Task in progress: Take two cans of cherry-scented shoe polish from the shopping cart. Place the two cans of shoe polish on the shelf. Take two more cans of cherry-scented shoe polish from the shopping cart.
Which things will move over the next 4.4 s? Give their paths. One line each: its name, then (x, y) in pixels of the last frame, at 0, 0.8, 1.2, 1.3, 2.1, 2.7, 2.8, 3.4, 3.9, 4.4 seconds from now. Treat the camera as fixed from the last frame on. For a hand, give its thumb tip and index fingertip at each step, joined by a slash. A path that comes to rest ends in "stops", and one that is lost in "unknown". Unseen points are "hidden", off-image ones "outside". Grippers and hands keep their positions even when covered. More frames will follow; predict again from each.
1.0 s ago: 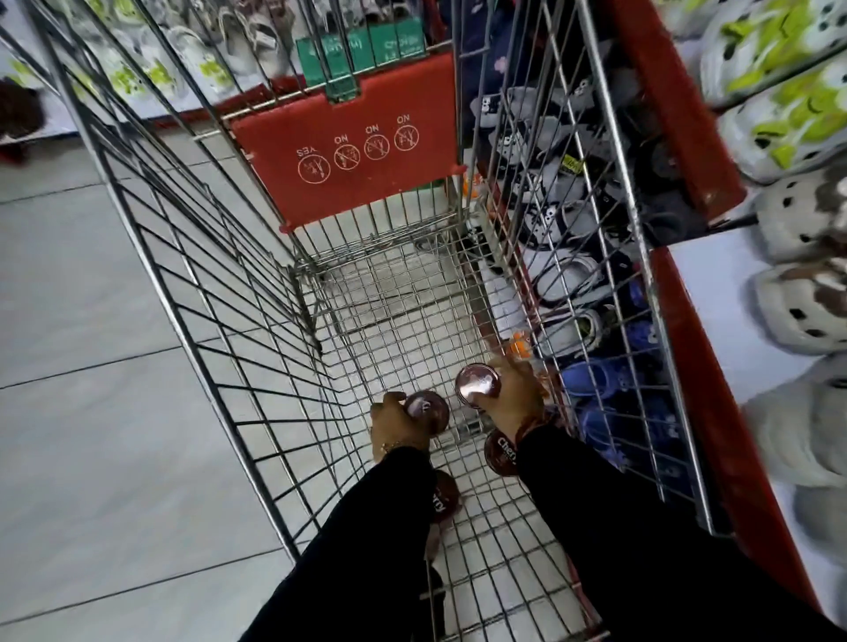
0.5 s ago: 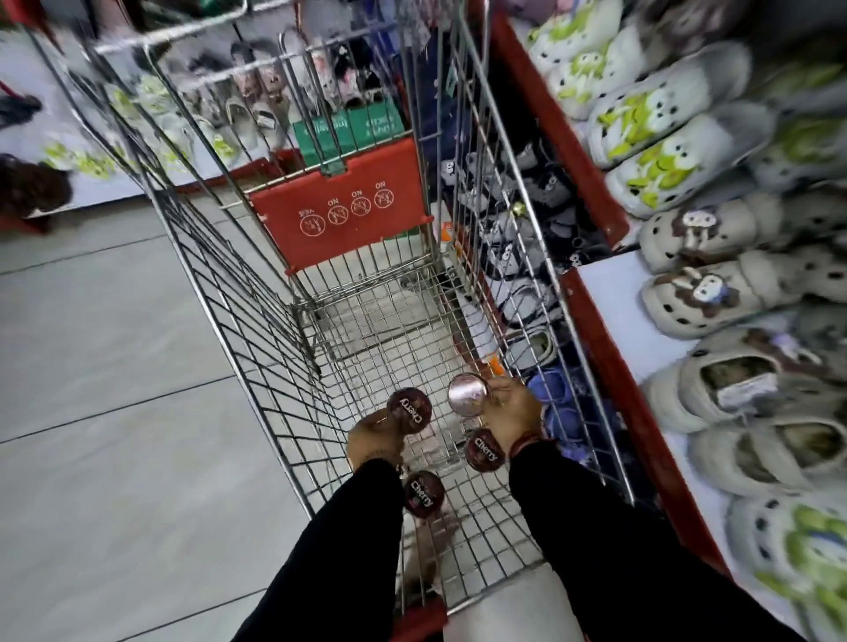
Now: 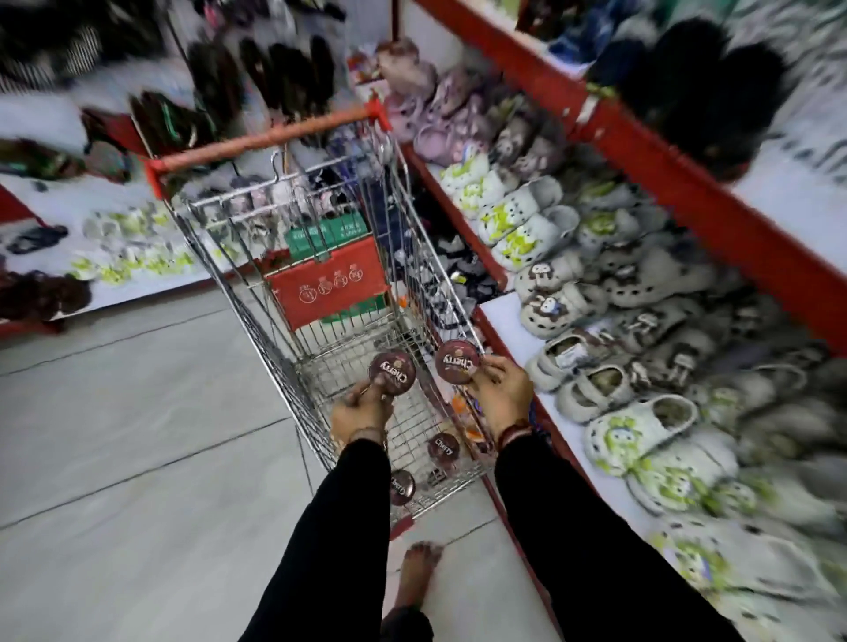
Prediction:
round maroon Cherry shoe polish tin: (393, 372) outside outside outside outside outside stops
round maroon Cherry shoe polish tin: (458, 361) outside outside outside outside outside outside stops
left hand: (388, 381)/(387, 384) (846, 290)/(793, 267) outside outside outside outside outside (586, 306)/(574, 249) (371, 417)/(367, 416) (398, 468)/(385, 483)
right hand: (482, 373)/(489, 363) outside outside outside outside unknown

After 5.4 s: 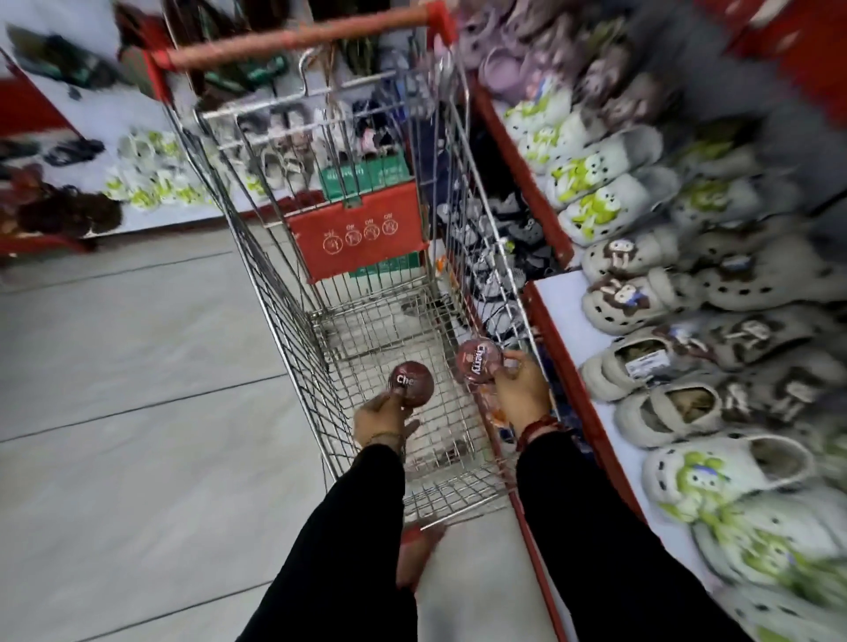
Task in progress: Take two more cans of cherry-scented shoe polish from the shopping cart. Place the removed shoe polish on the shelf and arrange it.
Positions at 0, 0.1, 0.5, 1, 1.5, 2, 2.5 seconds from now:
round maroon Cherry shoe polish tin: (412, 384) (427, 364) (564, 320) hidden hidden hidden hidden
round maroon Cherry shoe polish tin: (479, 361) (499, 341) (733, 323) hidden hidden hidden hidden
left hand: (404, 391)/(400, 396) (415, 374)/(414, 375) (527, 332)/(509, 327) outside unknown
right hand: (496, 364)/(501, 355) (516, 353)/(521, 339) (748, 354)/(759, 317) unknown

